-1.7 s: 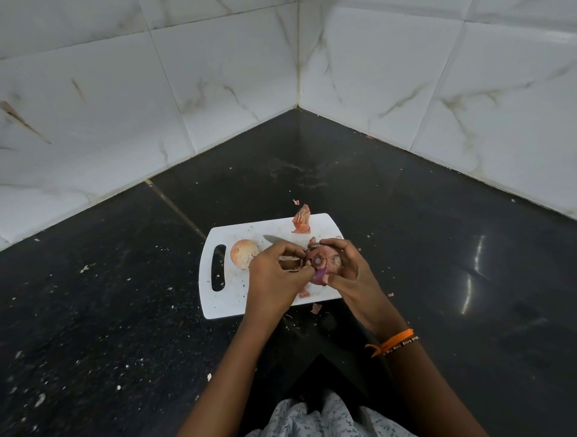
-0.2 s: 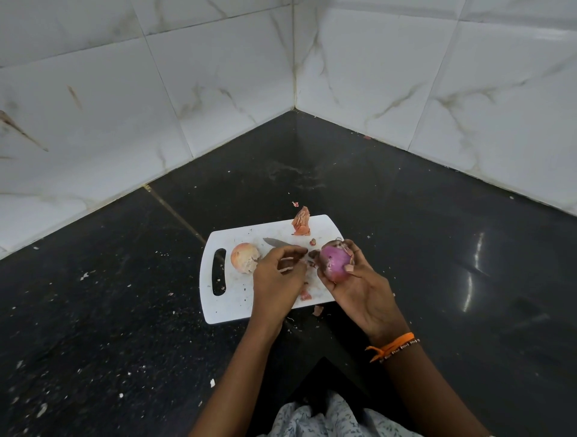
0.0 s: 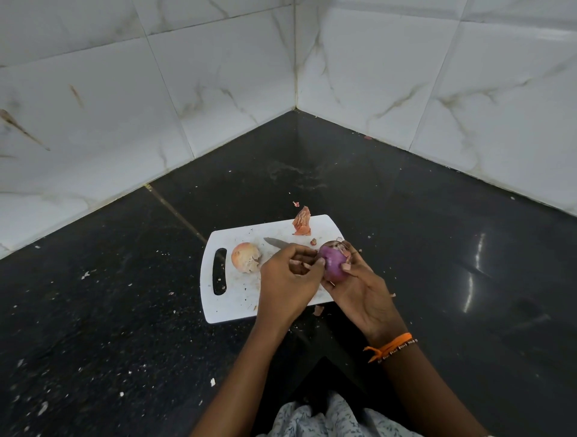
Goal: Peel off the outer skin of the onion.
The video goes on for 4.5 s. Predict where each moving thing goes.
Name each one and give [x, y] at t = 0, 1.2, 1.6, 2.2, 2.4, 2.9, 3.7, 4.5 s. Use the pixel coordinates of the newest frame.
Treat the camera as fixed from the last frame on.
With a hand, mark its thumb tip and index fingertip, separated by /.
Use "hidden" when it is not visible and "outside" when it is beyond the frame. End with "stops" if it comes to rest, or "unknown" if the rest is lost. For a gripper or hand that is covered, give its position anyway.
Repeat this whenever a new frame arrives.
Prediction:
red onion: [334, 261] [340, 260] [325, 273] [322, 272] [322, 274] [317, 270] [322, 263] [319, 264]
left hand: [321, 257]/[321, 250] [300, 260]/[305, 253] [315, 259]/[315, 248] [315, 273]/[311, 264] [311, 272]/[309, 265] [292, 261]/[290, 259] [315, 259]/[311, 250] [288, 271]/[302, 262]
right hand: [334, 268]/[334, 238] [350, 257]/[329, 242] [312, 286]/[320, 247] [308, 290]/[316, 253] [306, 290]/[315, 253] [308, 287]/[316, 251] [319, 281]/[325, 245] [315, 282]/[321, 245]

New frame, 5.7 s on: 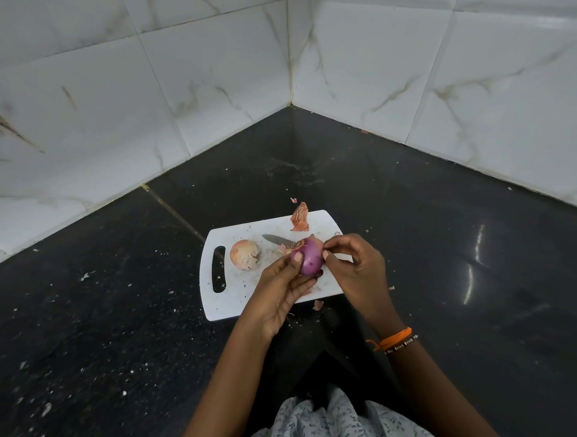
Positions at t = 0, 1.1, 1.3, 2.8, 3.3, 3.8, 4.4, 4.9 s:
red onion: [308, 257] [305, 256] [304, 256] [308, 259] [308, 257] [332, 262] [330, 270] [330, 269]
left hand: [301, 255]/[309, 251] [305, 255]/[297, 249] [306, 257]/[294, 246] [315, 260]/[296, 244] [308, 256]/[301, 254] [311, 252]/[312, 249] [322, 267]/[322, 262] [306, 250]/[312, 249]
right hand: [325, 254]/[324, 246] [327, 252]/[324, 245] [326, 253]/[324, 246] [326, 256]/[329, 254] [314, 256]/[311, 238] [336, 248]/[325, 240] [333, 265]/[317, 251] [337, 263]/[321, 248]

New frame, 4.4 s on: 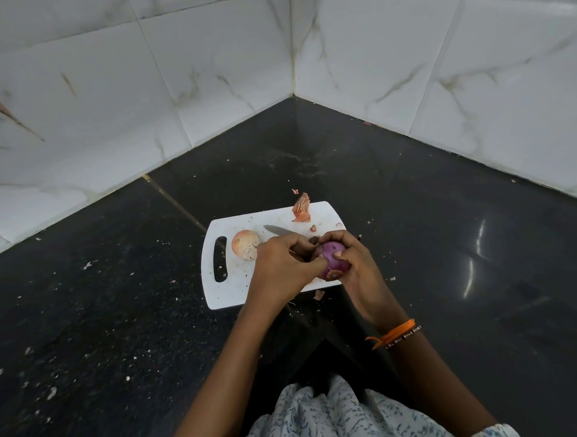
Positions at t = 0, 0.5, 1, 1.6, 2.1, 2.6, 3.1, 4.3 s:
left hand: [324, 256]/[323, 251] [308, 239]/[313, 239] [300, 251]/[306, 243] [328, 256]/[324, 251] [325, 253]/[323, 246] [324, 252]/[321, 245] [314, 260]/[315, 260] [311, 247]/[316, 238]
right hand: [334, 254]/[319, 241] [338, 253]/[323, 238] [348, 250]/[334, 233] [336, 251]/[327, 238] [339, 253]/[326, 239] [335, 250]/[324, 238] [329, 252]/[322, 241] [353, 246]/[336, 238]

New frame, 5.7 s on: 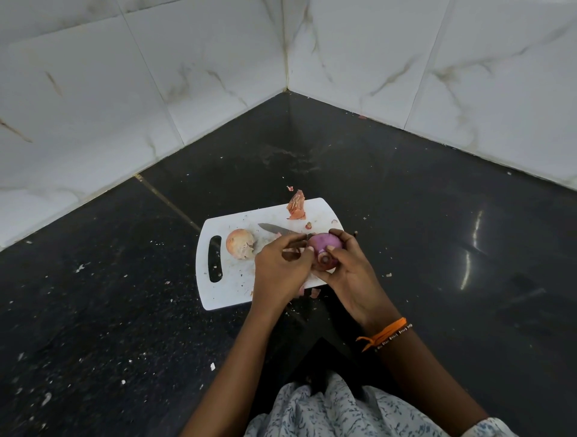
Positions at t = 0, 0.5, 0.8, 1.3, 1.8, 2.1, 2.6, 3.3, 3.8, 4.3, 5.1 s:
left hand: [309, 245]/[314, 233] [310, 253]/[310, 245] [296, 249]/[304, 242] [306, 250]/[307, 248] [304, 245]/[305, 242] [313, 248]/[313, 242] [311, 246]/[313, 242] [305, 244]/[309, 237] [314, 248]/[315, 242] [296, 253]/[296, 253] [314, 250]/[314, 233]

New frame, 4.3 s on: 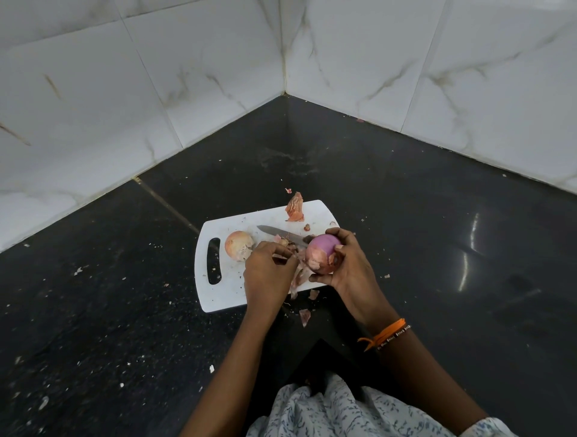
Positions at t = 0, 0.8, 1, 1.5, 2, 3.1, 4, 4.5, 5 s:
left hand: [295, 254]/[294, 255] [313, 251]/[313, 234] [319, 253]/[314, 237] [297, 246]/[304, 237] [296, 248]/[304, 237] [317, 260]/[314, 237] [317, 254]/[317, 249] [293, 255]/[301, 247] [318, 255]/[310, 233]
right hand: [330, 246]/[323, 232] [323, 247]/[322, 230] [322, 247]/[320, 231] [321, 245]/[322, 230] [330, 240]/[314, 241] [316, 249]/[309, 242] [325, 242]/[323, 238] [331, 241]/[320, 237] [322, 243]/[315, 237]

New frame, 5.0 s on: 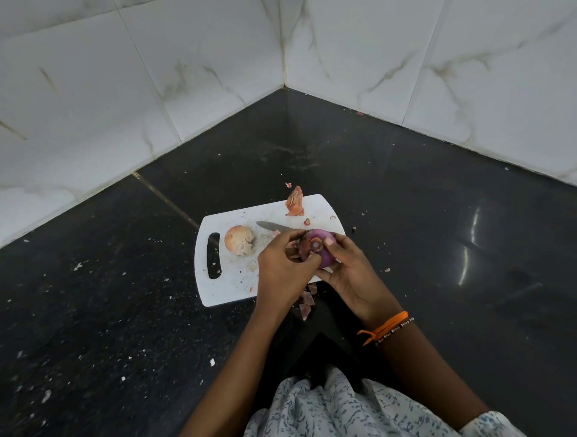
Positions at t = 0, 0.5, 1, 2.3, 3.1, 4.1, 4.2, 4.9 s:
left hand: [319, 249]/[310, 227] [316, 245]/[307, 244] [302, 252]/[304, 252] [304, 250]/[309, 234] [315, 249]/[314, 232] [299, 251]/[311, 236] [294, 251]/[308, 240] [308, 236]/[311, 235]
right hand: [323, 237]/[315, 232] [331, 235]/[315, 232] [334, 234]/[317, 231] [325, 239]/[310, 237] [322, 239]/[307, 237] [329, 236]/[321, 229] [329, 236]/[322, 230] [329, 241]/[316, 232]

